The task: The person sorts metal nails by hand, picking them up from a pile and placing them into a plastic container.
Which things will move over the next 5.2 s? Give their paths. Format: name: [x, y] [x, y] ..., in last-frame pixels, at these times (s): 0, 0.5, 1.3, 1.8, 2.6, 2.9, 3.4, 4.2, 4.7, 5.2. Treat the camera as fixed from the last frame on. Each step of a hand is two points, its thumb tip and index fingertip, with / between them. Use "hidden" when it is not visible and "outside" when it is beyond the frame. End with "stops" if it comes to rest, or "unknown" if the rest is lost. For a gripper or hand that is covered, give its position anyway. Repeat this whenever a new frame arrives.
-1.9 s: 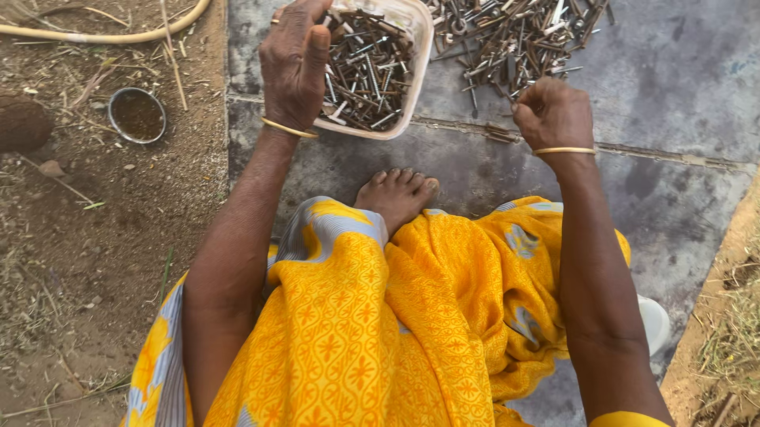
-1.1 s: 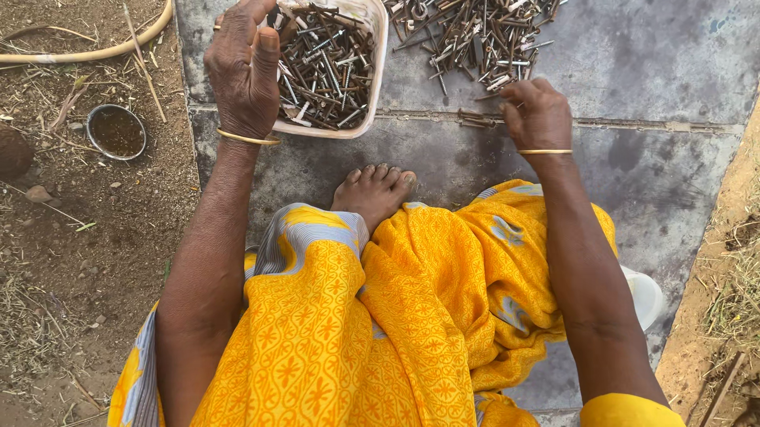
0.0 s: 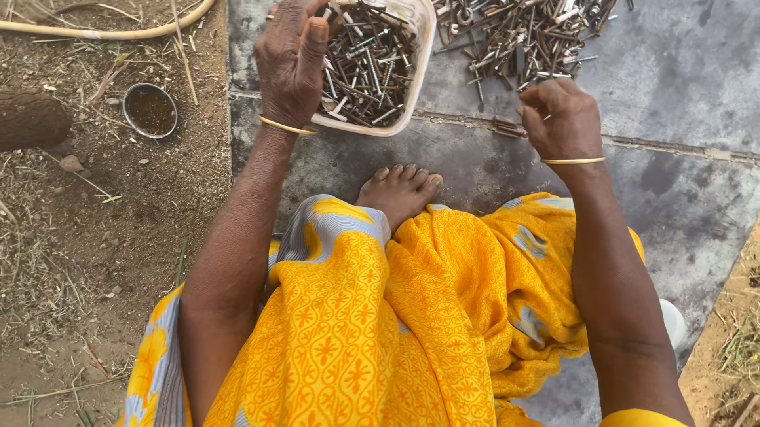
left hand: [313, 30]/[324, 2] [322, 30]/[328, 2] [323, 33]/[330, 9] [320, 29]/[327, 19] [323, 33]/[322, 37] [316, 30]/[319, 35] [315, 35]/[322, 39] [322, 36]/[331, 36] [326, 34]/[332, 24] [324, 35]/[335, 32]
right hand: [520, 108]/[525, 98] [512, 130]/[516, 123] [511, 135]/[516, 127] [473, 72]/[482, 60] [516, 142]/[523, 134] [516, 103]/[518, 100] [519, 117]/[521, 107] [507, 135]/[513, 129] [504, 128]/[510, 121] [488, 107]/[496, 93]

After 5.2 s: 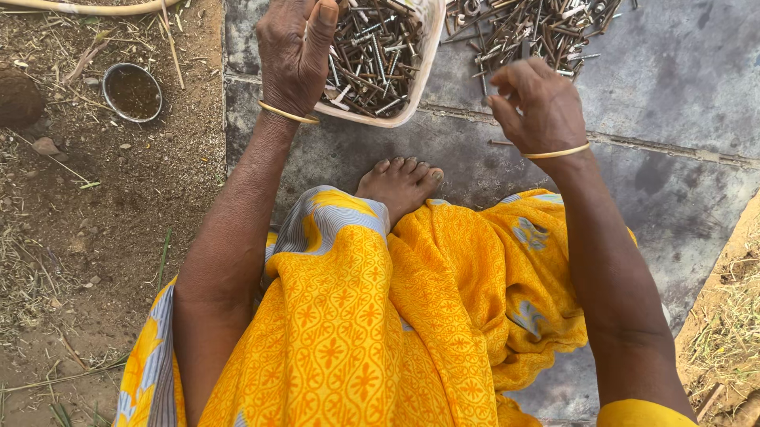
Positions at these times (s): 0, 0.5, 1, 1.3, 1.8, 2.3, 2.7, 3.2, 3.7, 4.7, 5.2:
left hand: [325, 18]/[335, 16] [326, 16]/[331, 22] [319, 19]/[328, 16] [310, 11]/outside [326, 17]/outside [321, 17]/outside [327, 19]/outside [330, 17]/outside [327, 18]/outside [331, 19]/outside [337, 21]/outside
right hand: [489, 98]/[498, 84] [502, 144]/[507, 139] [500, 73]/[507, 77] [594, 86]/[598, 83] [538, 78]/[548, 82] [554, 84]/[560, 85] [519, 57]/[524, 27] [523, 97]/[522, 74] [520, 91]/[524, 69] [513, 88]/[519, 88] [560, 71]/[560, 62]

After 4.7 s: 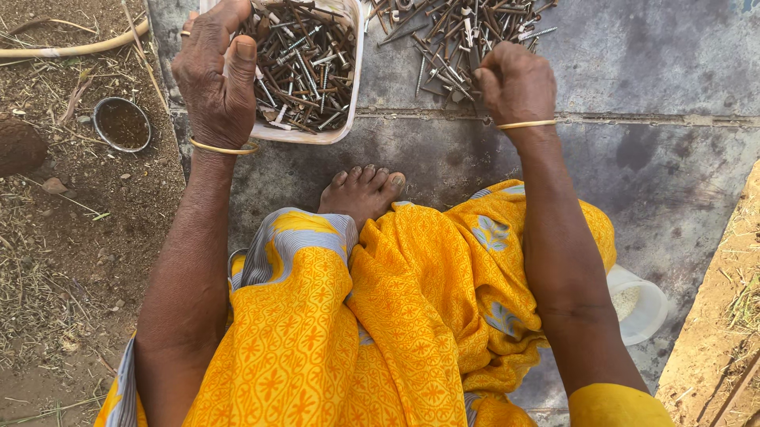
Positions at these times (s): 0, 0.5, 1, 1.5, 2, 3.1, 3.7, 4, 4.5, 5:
left hand: [248, 43]/[248, 8] [250, 45]/[252, 10] [251, 44]/[255, 14] [259, 43]/[264, 25] [261, 49]/[265, 27] [258, 48]/[265, 27] [256, 48]/[263, 24] stops
right hand: [478, 74]/[484, 74] [520, 52]/[517, 42] [468, 77]/[469, 69] [476, 83]/[483, 85] [486, 73]/[494, 66] [490, 95]/[493, 93] [451, 61]/[458, 47] [507, 69]/[514, 59] [502, 84]/[504, 84] [474, 94]/[490, 89]

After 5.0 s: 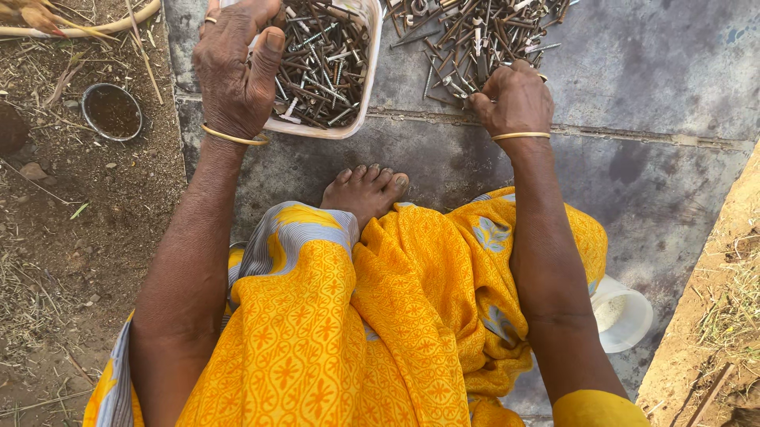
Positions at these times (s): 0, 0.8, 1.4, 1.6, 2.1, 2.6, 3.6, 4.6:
right hand: [475, 103]/[490, 99] [492, 92]/[491, 94] [482, 93]/[493, 87] [447, 76]/[464, 59] [507, 80]/[513, 67] [481, 93]/[476, 85] [501, 81]/[499, 77] [457, 79]/[463, 80]

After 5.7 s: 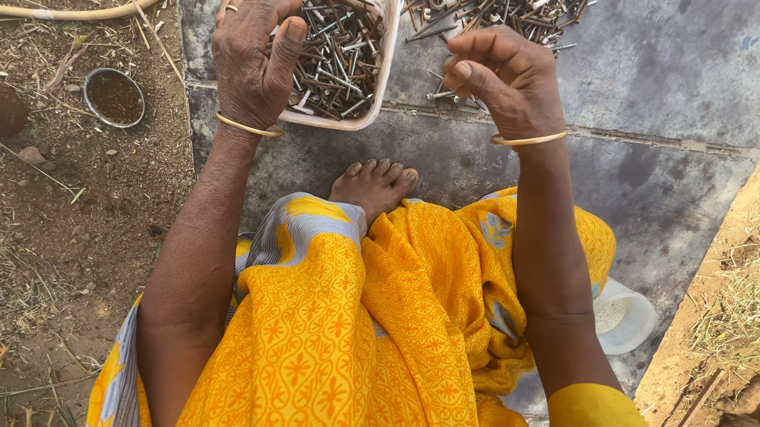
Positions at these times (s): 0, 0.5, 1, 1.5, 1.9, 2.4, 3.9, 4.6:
right hand: [461, 69]/[464, 55] [476, 99]/[482, 99] [503, 70]/[511, 73] [493, 105]/[497, 99] [479, 117]/[483, 111] [472, 84]/[474, 79] [472, 60]/[475, 50] [464, 88]/[470, 86]

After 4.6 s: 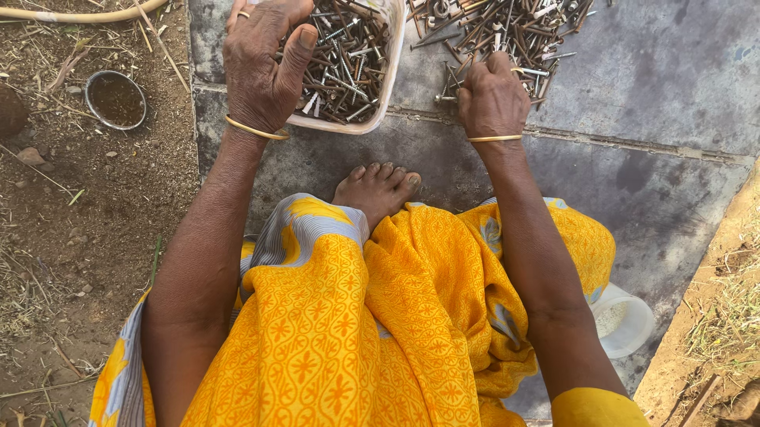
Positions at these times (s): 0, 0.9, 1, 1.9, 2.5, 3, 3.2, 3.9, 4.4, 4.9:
short whitish screw: hidden hidden hidden hidden hidden [489, 85] [477, 76] hidden hidden hidden
right hand: [465, 93]/[471, 91] [480, 101]/[486, 101] [480, 98]/[484, 99] [498, 90]/[496, 83] [481, 107]/[479, 96] [499, 94]/[504, 92] [481, 94]/[489, 85] [458, 108]/[474, 99] [494, 95]/[496, 93] [483, 79]/[489, 61]

